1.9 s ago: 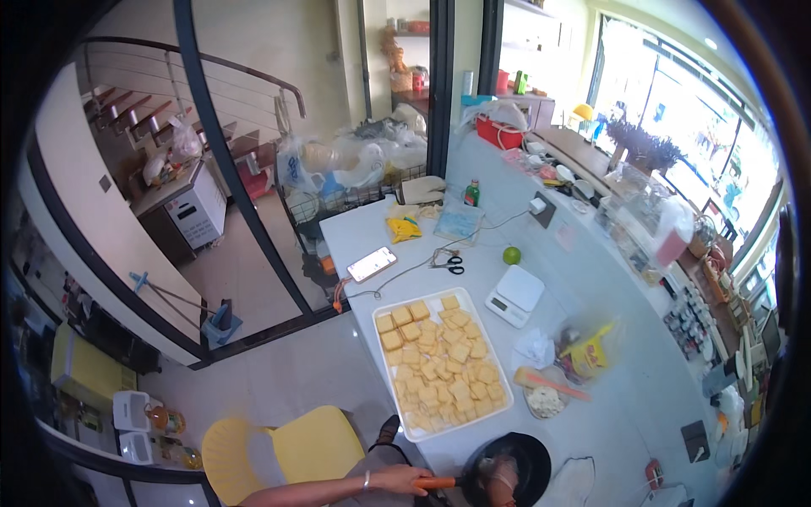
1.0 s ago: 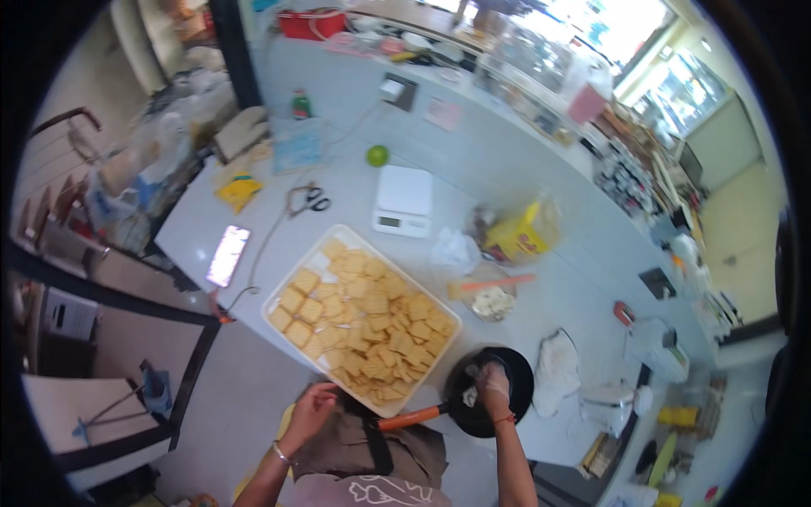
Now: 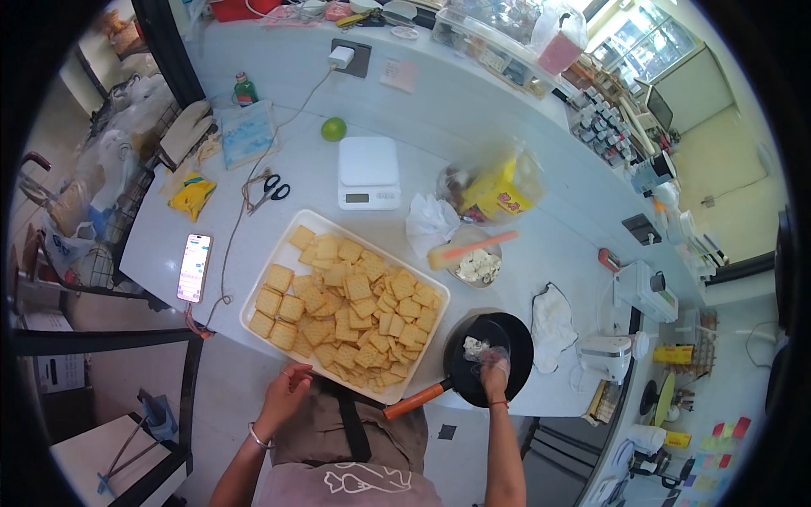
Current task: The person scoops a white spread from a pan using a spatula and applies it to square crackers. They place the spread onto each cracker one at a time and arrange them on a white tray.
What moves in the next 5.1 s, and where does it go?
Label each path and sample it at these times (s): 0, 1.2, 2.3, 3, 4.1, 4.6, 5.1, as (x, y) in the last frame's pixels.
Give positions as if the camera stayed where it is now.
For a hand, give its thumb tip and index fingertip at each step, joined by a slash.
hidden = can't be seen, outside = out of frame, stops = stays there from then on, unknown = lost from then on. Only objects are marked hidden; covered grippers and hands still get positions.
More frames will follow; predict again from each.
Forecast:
square cracker (sandwich base): hidden hidden (326, 349) (377, 365) (363, 391) (331, 374) (335, 382)
left hand: (306, 382)/(308, 366) (313, 352)/(309, 334) (310, 350)/(311, 343) (371, 375)/(371, 351) (367, 407)/(373, 384) (335, 388)/(342, 368) (337, 395)/(337, 373)
right hand: (484, 354)/(487, 355) (490, 368)/(490, 363) (552, 363)/(519, 353) (513, 372)/(515, 359) (361, 420)/(367, 397) (339, 394)/(365, 347) (344, 383)/(347, 352)

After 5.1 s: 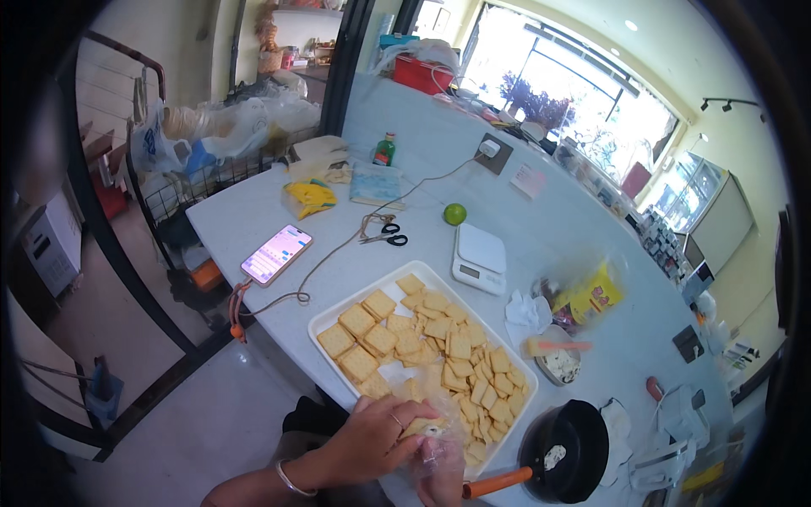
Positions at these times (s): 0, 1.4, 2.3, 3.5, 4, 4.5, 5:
square cracker (sandwich base): (419, 428) (395, 452) (394, 459) (387, 463) (390, 466) (388, 467) (379, 469)
left hand: (422, 443)/(434, 413) (398, 472)/(401, 428) (390, 477)/(402, 437) (383, 485)/(389, 446) (385, 484)/(400, 448) (384, 486)/(402, 447) (384, 487)/(394, 448)
right hand: (417, 443)/(427, 411) (410, 447)/(391, 414) (399, 453)/(378, 444) (383, 472)/(364, 450) (387, 467)/(369, 450) (393, 470)/(384, 459) (395, 459)/(381, 458)

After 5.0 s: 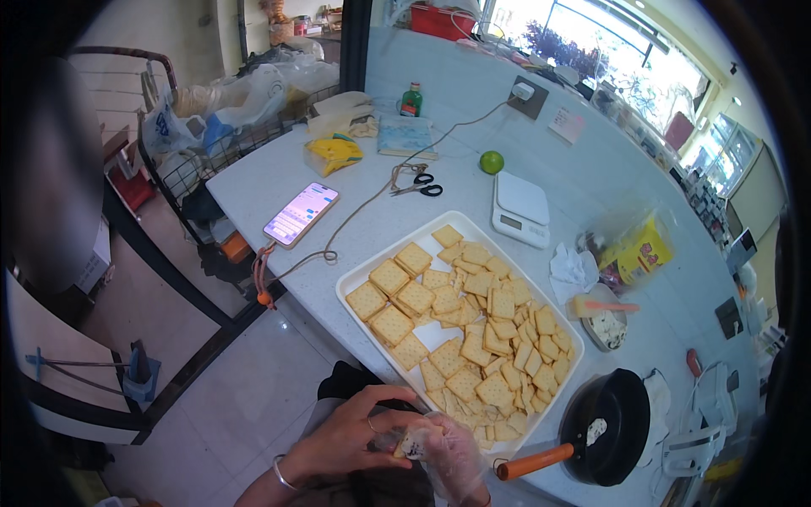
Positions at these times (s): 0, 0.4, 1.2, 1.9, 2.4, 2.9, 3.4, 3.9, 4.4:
right hand: (427, 434)/(412, 430) (426, 441)/(406, 430) (398, 445)/(421, 422) (418, 432)/(422, 434) (419, 437)/(418, 428) (407, 458)/(405, 434) (417, 460)/(404, 433) (401, 459)/(401, 427) (398, 454)/(397, 421)

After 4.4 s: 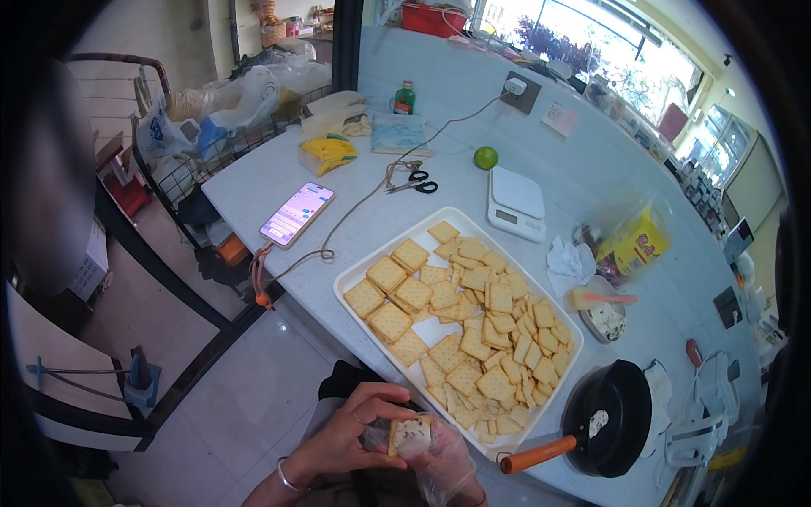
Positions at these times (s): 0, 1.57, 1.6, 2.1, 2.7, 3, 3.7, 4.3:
square cracker (sandwich base): (409, 436) (398, 441) (398, 442) (392, 442) (386, 442) (375, 431) (437, 450) (426, 453)
left hand: (408, 467)/(413, 416) (396, 467)/(404, 426) (395, 467)/(402, 425) (393, 470)/(399, 424) (385, 472)/(392, 422) (372, 464)/(370, 403) (430, 482)/(448, 426) (425, 483)/(437, 432)
right hand: (401, 450)/(399, 418) (402, 453)/(413, 442) (402, 453)/(412, 442) (400, 458)/(405, 447) (408, 491)/(416, 478) (620, 434)/(618, 433) (547, 467)/(504, 454) (427, 459)/(413, 436)

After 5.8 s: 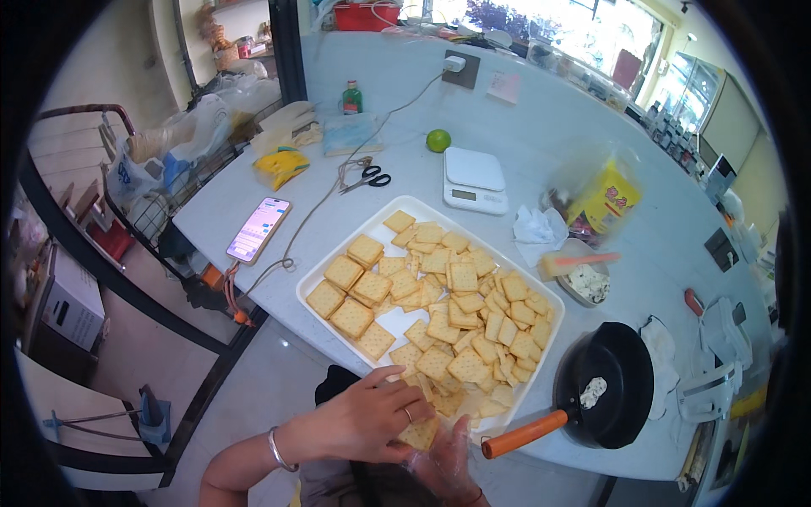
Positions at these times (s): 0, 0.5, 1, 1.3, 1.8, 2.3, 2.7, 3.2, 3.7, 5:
square cracker (sandwich base): (417, 435) (409, 438) (419, 433) (422, 429) (424, 424) (419, 423) (309, 382) (338, 369) (389, 345) (378, 342)
square cracker (sandwich top): (419, 431) (409, 436) (420, 429) (423, 425) (425, 420) (420, 420) (308, 379) (339, 366) (389, 342) (378, 340)
square cracker: hidden (407, 360) (407, 360) (407, 360) (407, 360) (407, 360) (413, 350) (419, 337) (429, 458) (444, 480)
left hand: (411, 449)/(428, 415) (412, 449)/(418, 415) (413, 448)/(425, 410) (419, 445)/(429, 409) (417, 444)/(439, 407) (398, 440)/(424, 404) (317, 394)/(310, 357) (345, 384)/(352, 346) (376, 346)/(401, 324) outside/(467, 468)
right hand: (466, 412)/(409, 402) (412, 441)/(414, 422) (424, 421)/(423, 406) (427, 422)/(424, 405) (419, 423)/(423, 406) (403, 425)/(407, 407) (380, 347)/(397, 332) (409, 353)/(425, 345) (429, 464)/(427, 444) (443, 475)/(471, 445)

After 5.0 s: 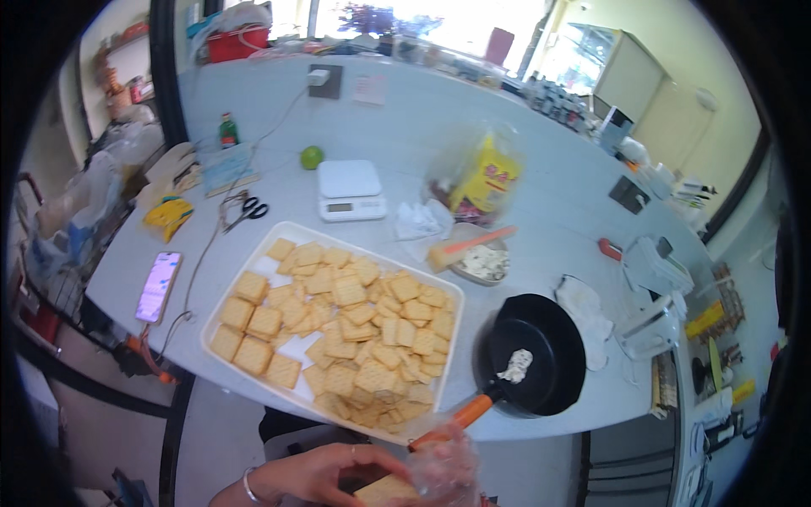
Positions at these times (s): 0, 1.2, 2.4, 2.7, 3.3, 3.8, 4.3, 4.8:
square cracker: (385, 491) (384, 486) (324, 438) (367, 433) (361, 430) (371, 433) (359, 437) (368, 439)
left hand: outside/(403, 475) outside/(377, 466) (330, 459)/(307, 415) (373, 459)/(352, 406) (375, 458)/(350, 400) (365, 464)/(352, 412) (356, 467)/(339, 415) (358, 469)/(346, 420)
right hand: (380, 487)/(392, 454) (541, 358)/(528, 348) (583, 318)/(580, 295) (409, 438)/(396, 397) (365, 432)/(389, 368) (361, 437)/(365, 382) (368, 437)/(350, 397) (363, 455)/(358, 393)

